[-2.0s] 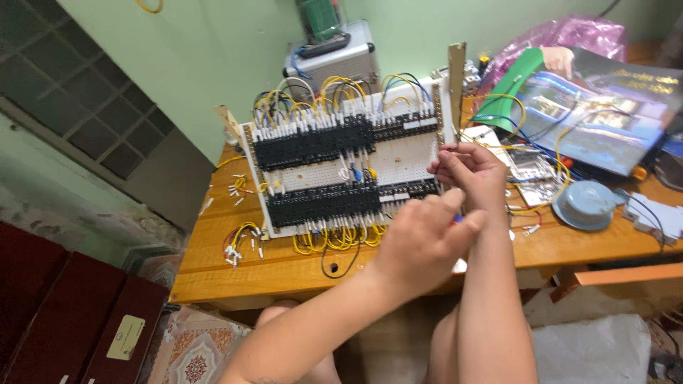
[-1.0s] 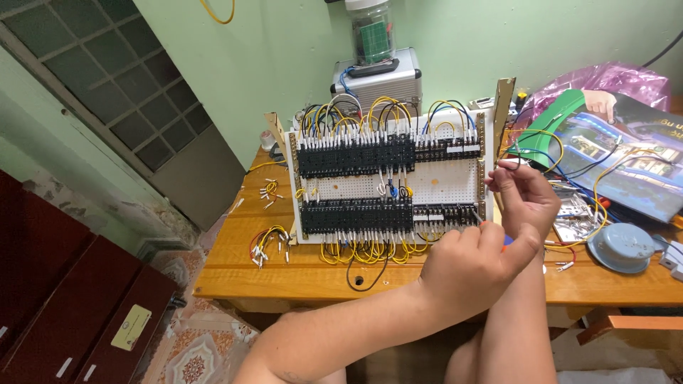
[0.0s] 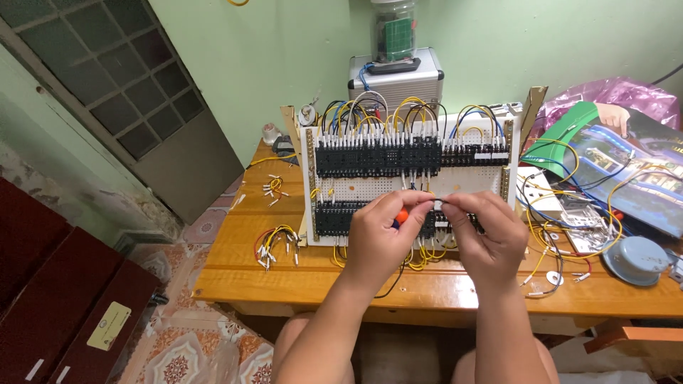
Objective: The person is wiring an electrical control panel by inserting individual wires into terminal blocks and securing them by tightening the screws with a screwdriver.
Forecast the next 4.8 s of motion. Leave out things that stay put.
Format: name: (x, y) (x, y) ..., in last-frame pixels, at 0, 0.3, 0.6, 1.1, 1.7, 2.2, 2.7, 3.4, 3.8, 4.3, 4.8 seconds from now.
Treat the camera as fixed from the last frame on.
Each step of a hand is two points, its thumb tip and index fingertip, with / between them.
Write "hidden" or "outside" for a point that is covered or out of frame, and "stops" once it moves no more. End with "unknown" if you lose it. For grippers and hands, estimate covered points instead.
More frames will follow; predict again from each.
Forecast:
orange and blue screwdriver: (400, 218) (414, 230) (374, 221) (374, 223) (405, 232) (386, 225) (361, 215) (378, 221) (385, 224) (400, 228) (403, 228)
short black wire: (439, 202) (453, 208) (417, 207) (420, 194) (460, 195) (445, 197) (393, 221) (412, 218) (443, 193) (438, 205) (446, 219)
left hand: (430, 204)/(431, 196) (443, 217)/(446, 210) (397, 198)/(397, 193) (397, 198)/(396, 192) (435, 232)/(433, 213) (410, 230)/(427, 232) (380, 259)/(381, 255) (388, 248)/(392, 249) (416, 212)/(415, 198) (426, 214)/(422, 209) (428, 217)/(427, 212)
right hand: (443, 199)/(444, 200) (461, 207)/(458, 206) (439, 231)/(433, 214) (430, 242)/(429, 213) (490, 189)/(494, 174) (472, 215)/(471, 210) (403, 267)/(398, 262) (446, 260)/(439, 248) (453, 238)/(459, 226) (448, 218)/(447, 212) (455, 237)/(453, 234)

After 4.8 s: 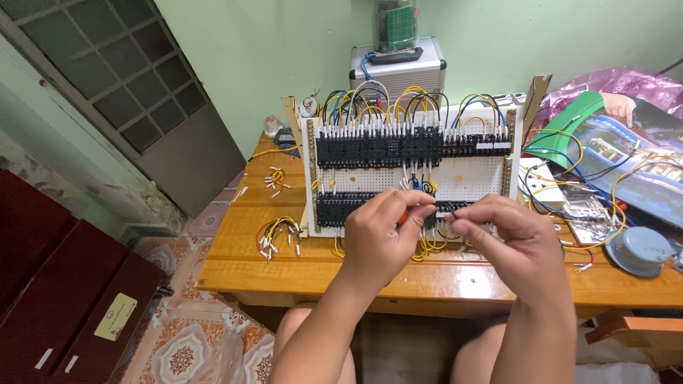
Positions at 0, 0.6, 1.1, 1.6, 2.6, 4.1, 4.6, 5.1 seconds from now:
orange and blue screwdriver: (403, 218) (409, 228) (414, 236) (404, 231) (385, 220) hidden (378, 197) (426, 157)
short black wire: (446, 209) (462, 211) (456, 228) (469, 256) (457, 208) hidden hidden hidden
left hand: (429, 206)/(427, 202) (438, 213)/(438, 198) (447, 233)/(444, 232) (449, 285)/(456, 285) (424, 211)/(426, 186) (273, 219)/(254, 208) (383, 193)/(366, 162) (436, 161)/(427, 137)
right hand: (455, 226)/(454, 223) (488, 233)/(477, 235) (469, 229)/(466, 236) (490, 228)/(476, 228) (476, 241)/(464, 218) (451, 188)/(451, 180) (434, 186)/(434, 181) (430, 179)/(430, 176)

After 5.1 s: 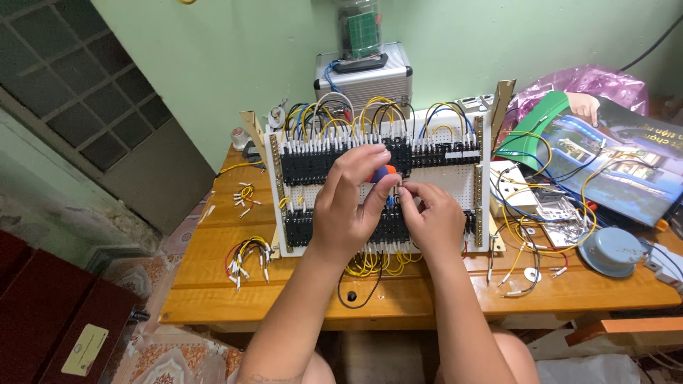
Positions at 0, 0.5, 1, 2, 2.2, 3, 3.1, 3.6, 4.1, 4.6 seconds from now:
orange and blue screwdriver: (386, 175) (387, 164) (388, 174) (390, 197) (374, 201) (388, 220) (388, 227) (411, 240) (405, 235) (400, 233)
short yellow wire: hidden hidden hidden (422, 190) (420, 193) (426, 199) (426, 199) (428, 190) (421, 162) (451, 174)
left hand: (398, 178)/(386, 154) (401, 177)/(404, 160) (399, 188)/(427, 164) (401, 201)/(385, 179) (382, 206)/(376, 185) (399, 234)/(405, 223) (398, 235)/(410, 226) (419, 255)/(447, 253) (428, 250)/(422, 244) (404, 264)/(409, 247)
right hand: (400, 190)/(401, 186) (401, 188)/(401, 187) (402, 193)/(417, 215) (437, 181)/(444, 186) (446, 177)/(455, 186) (433, 183)/(477, 165) (436, 185)/(463, 170) (450, 183)/(458, 176) (451, 173)/(452, 164) (485, 180)/(487, 169)

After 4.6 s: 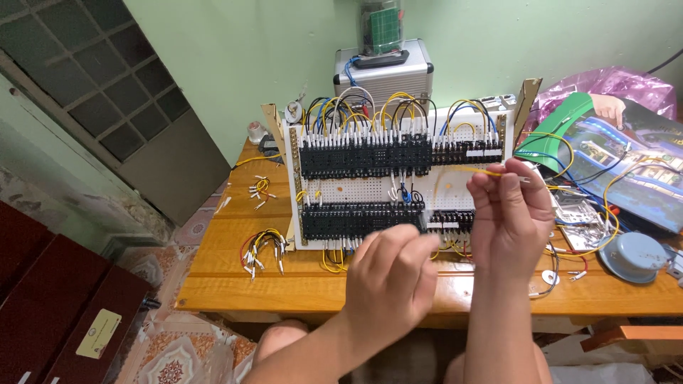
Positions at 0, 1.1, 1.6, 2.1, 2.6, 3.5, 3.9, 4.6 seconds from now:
orange and blue screwdriver: (423, 226) (333, 240) (360, 277) (352, 275) (284, 266) (264, 245) (255, 235) (377, 161)
short yellow wire: (476, 170) (368, 183) (360, 184) (368, 196) (306, 195) (252, 229) hidden hidden
left hand: (426, 258)/(432, 240) (348, 217)/(357, 217) (352, 209)/(366, 198) (362, 212)/(374, 207) (291, 208)/(299, 199) (254, 239)/(219, 224) (262, 234)/(214, 194) (398, 159)/(376, 135)
right hand: (509, 178)/(511, 166) (387, 211)/(397, 203) (363, 228)/(358, 232) (366, 241)/(364, 238) (352, 247)/(357, 215) (430, 185)/(434, 178) (407, 191)/(413, 181) (405, 192)/(407, 190)

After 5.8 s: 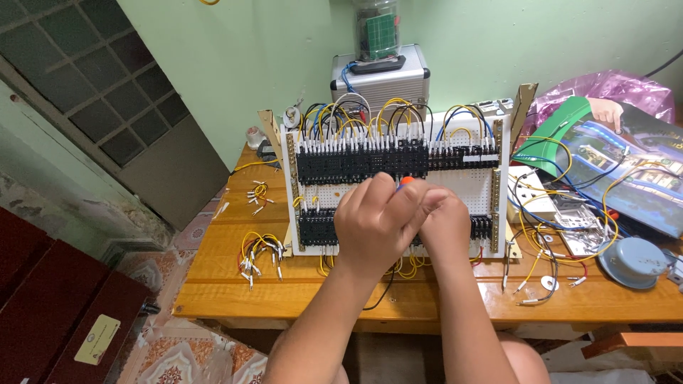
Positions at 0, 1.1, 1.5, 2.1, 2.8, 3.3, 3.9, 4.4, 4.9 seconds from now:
orange and blue screwdriver: (406, 183) (396, 234) (394, 235) (395, 235) (396, 230) (395, 232) (410, 233) (412, 242) (385, 260)
short black wire: hidden (452, 184) (430, 197) (423, 197) (420, 201) (422, 200) (425, 202) (427, 201) (419, 226)
left hand: (431, 196)/(423, 189) (411, 249)/(409, 250) (410, 249)/(409, 248) (404, 247)/(405, 246) (404, 242)/(405, 238) (403, 245)/(401, 240) (431, 244)/(414, 248) (435, 258)/(421, 241) (400, 253)/(400, 218)
right hand: (417, 199)/(419, 210) (482, 177)/(473, 175) (447, 188)/(457, 186) (415, 200)/(420, 186) (411, 202)/(407, 197) (412, 199)/(408, 195) (413, 204)/(409, 197) (415, 196)/(411, 193) (417, 236)/(412, 227)

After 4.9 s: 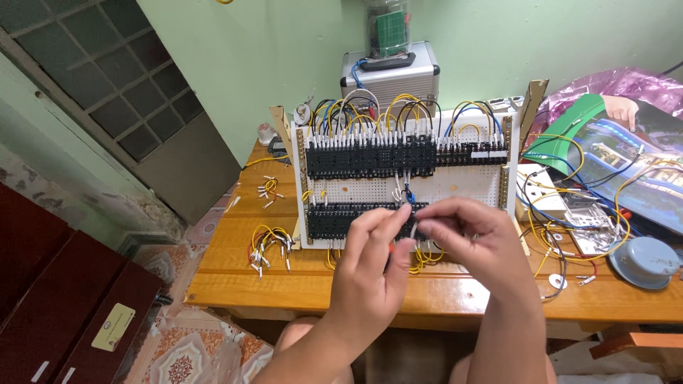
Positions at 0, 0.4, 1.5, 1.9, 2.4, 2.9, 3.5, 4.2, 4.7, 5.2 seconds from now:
orange and blue screwdriver: (391, 250) (388, 252) (348, 281) (354, 283) (356, 278) (376, 282) (251, 255) (233, 247) (390, 169) (407, 167)
short black wire: (425, 218) (417, 238) (360, 225) (374, 224) (371, 246) (400, 240) (278, 215) hidden hidden hidden
left hand: (406, 243)/(406, 209) (411, 243)/(412, 236) (347, 238)/(345, 237) (364, 245)/(367, 236) (372, 253)/(370, 232) (406, 270)/(402, 245) (268, 232)/(268, 226) (239, 252)/(201, 213) (396, 170)/(388, 134) (424, 169)/(419, 127)
right hand: (423, 228)/(418, 220) (431, 246)/(418, 235) (366, 227)/(369, 216) (371, 232)/(368, 210) (366, 259)/(374, 247) (396, 210)/(401, 218) (360, 242)/(361, 208) (463, 184)/(465, 178) (418, 188)/(416, 179) (409, 194)/(410, 187)

